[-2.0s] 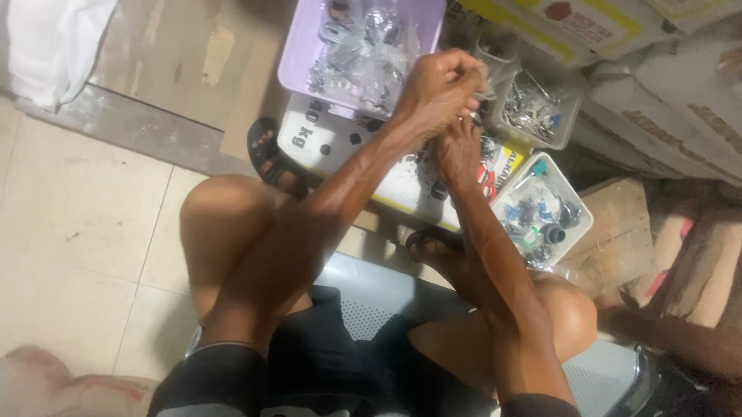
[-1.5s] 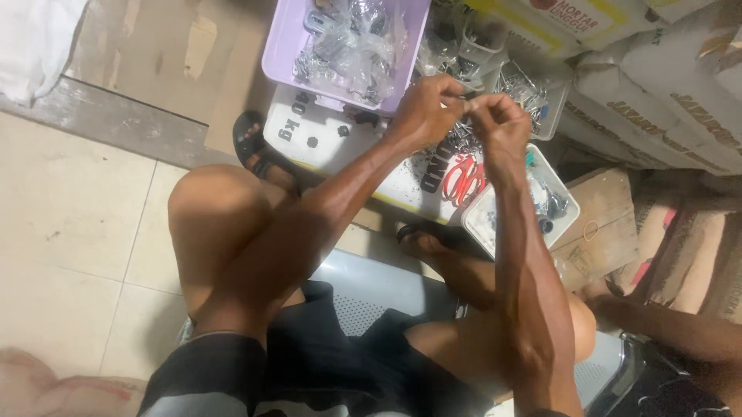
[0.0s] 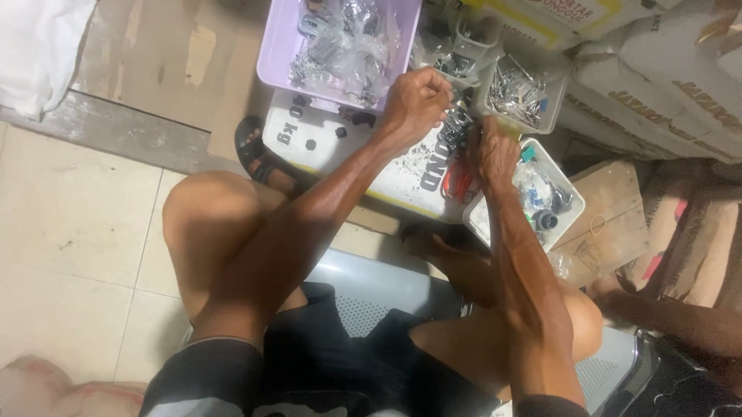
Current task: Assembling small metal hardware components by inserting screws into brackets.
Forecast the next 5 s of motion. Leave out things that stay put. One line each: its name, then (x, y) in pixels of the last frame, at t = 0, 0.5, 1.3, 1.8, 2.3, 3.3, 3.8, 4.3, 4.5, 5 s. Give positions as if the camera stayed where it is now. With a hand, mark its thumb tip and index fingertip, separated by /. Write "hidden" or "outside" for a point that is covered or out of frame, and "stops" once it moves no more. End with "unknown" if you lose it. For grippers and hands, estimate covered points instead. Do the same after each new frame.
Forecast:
small silver screw: hidden hidden hidden hidden (484, 110) (466, 100) (460, 99) hidden hidden hidden
left hand: (452, 91)/(452, 93) (451, 95)/(451, 99) (430, 103)/(435, 103) (429, 101)/(435, 101) (448, 104)/(451, 98) (468, 92)/(470, 94) (454, 90)/(456, 98) (450, 104)/(452, 106) (447, 108)/(452, 110) (446, 115)/(449, 119)
right hand: (483, 125)/(484, 122) (488, 117)/(488, 121) (451, 104)/(455, 83) (455, 117)/(462, 107) (474, 109)/(477, 106) (465, 113)/(480, 80) (455, 111)/(462, 90) (472, 125)/(471, 121) (468, 151)/(463, 147) (469, 147)/(467, 145)

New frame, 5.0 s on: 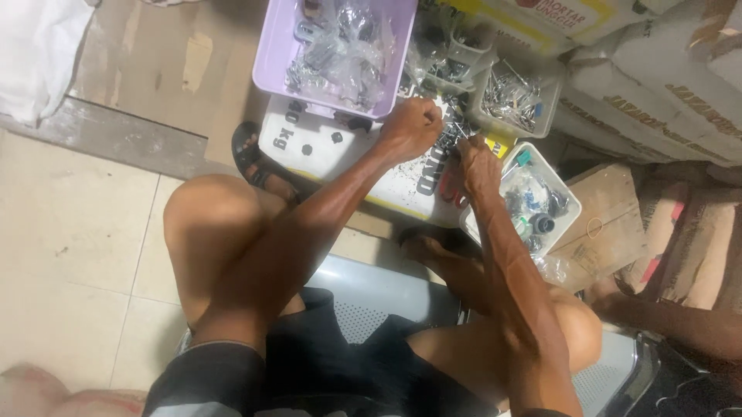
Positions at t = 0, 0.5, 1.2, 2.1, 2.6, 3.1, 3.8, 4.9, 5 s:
small silver screw: (463, 134) (469, 131) (477, 127) hidden hidden hidden hidden hidden hidden
small silver screw: hidden hidden hidden hidden (444, 139) (456, 123) (449, 127) hidden hidden
left hand: (441, 120)/(443, 124) (448, 134)/(463, 126) (476, 126)/(465, 118) (408, 143)/(407, 153) (419, 155)/(424, 150) (434, 138)/(433, 143) (447, 126)/(442, 131) (416, 148)/(419, 143) (411, 149)/(413, 143)
right hand: (464, 151)/(462, 149) (476, 145)/(471, 130) (479, 127)/(491, 133) (446, 145)/(448, 143) (444, 147)/(446, 139) (463, 125)/(460, 117) (446, 132)/(450, 121) (452, 165)/(458, 148) (454, 159)/(458, 148)

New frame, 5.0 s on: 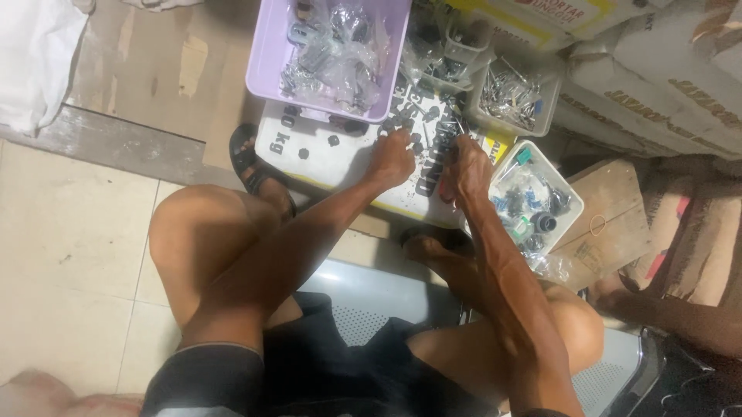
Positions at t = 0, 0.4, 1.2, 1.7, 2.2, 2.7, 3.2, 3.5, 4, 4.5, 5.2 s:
small silver screw: hidden (457, 134) (437, 156) (447, 134) hidden hidden hidden hidden hidden hidden hidden
small silver screw: hidden hidden hidden hidden hidden hidden (438, 124) (455, 125) (462, 144) (454, 140) hidden
left hand: (409, 150)/(411, 144) (433, 148)/(440, 144) (423, 158)/(423, 165) (444, 134)/(444, 134) (411, 143)/(408, 142) (409, 148)/(407, 148) (426, 128)/(432, 131) (452, 128)/(453, 133) (457, 155)/(450, 157) (450, 137)/(449, 142) (415, 154)/(416, 153)
right hand: (453, 159)/(456, 148) (463, 136)/(461, 126) (442, 162)/(441, 158) (447, 146)/(450, 140) (452, 154)/(452, 146) (431, 123)/(425, 108) (444, 125)/(444, 118) (455, 130)/(461, 119) (456, 167)/(455, 153) (454, 147)/(459, 135) (451, 158)/(450, 146)

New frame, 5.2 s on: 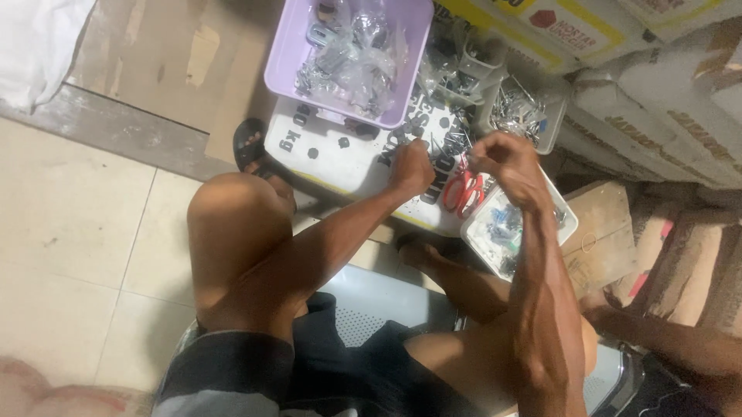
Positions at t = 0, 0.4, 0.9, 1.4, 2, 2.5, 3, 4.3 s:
left hand: (422, 162)/(422, 161) (415, 150)/(417, 156) (419, 146)/(421, 155) (446, 154)/(458, 133) (442, 152)/(445, 158) (457, 145)/(454, 148) (464, 135)/(460, 135) (427, 159)/(426, 160)
right hand: (463, 168)/(462, 156) (453, 155)/(445, 146) (455, 158)/(455, 156) (466, 153)/(465, 144) (469, 150)/(470, 149) (465, 146)/(468, 139) (468, 141)/(473, 133) (467, 178)/(471, 161)

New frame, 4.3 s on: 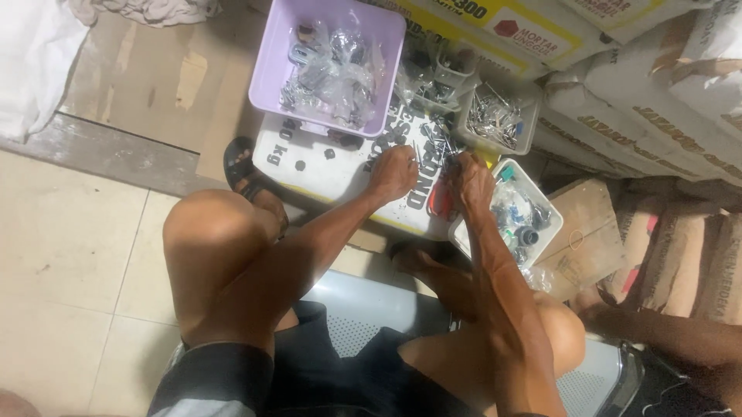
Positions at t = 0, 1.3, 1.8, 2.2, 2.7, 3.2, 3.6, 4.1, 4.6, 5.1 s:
left hand: (413, 165)/(411, 166) (428, 154)/(431, 160) (423, 148)/(429, 151) (436, 149)/(437, 150) (405, 161)/(408, 166) (409, 160)/(413, 165) (412, 159)/(416, 161) (435, 154)/(437, 162) (444, 153)/(444, 158) (451, 158)/(447, 164)
right hand: (453, 182)/(455, 165) (431, 143)/(434, 150) (447, 141)/(449, 146) (445, 143)/(445, 147) (446, 150)/(448, 151) (452, 174)/(457, 155) (451, 167)/(453, 163) (453, 143)/(452, 139) (447, 139)/(442, 141) (454, 149)/(453, 153)

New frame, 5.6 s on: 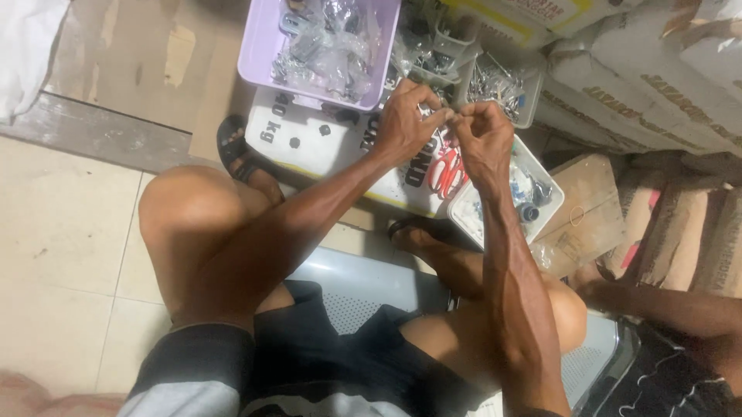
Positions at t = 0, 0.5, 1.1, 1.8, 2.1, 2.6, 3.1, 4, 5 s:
left hand: (449, 115)/(436, 110) (443, 120)/(441, 123) (418, 128)/(417, 129) (404, 144)/(406, 151) (423, 146)/(422, 153) (423, 131)/(419, 123) (437, 113)/(443, 113) (421, 136)/(423, 126) (426, 122)/(424, 130)
right hand: (457, 118)/(462, 110) (447, 127)/(452, 123) (445, 154)/(453, 157) (443, 134)/(441, 124) (441, 136)/(444, 129) (455, 136)/(460, 129) (468, 116)/(467, 105) (455, 134)/(457, 131) (449, 125)/(442, 124)

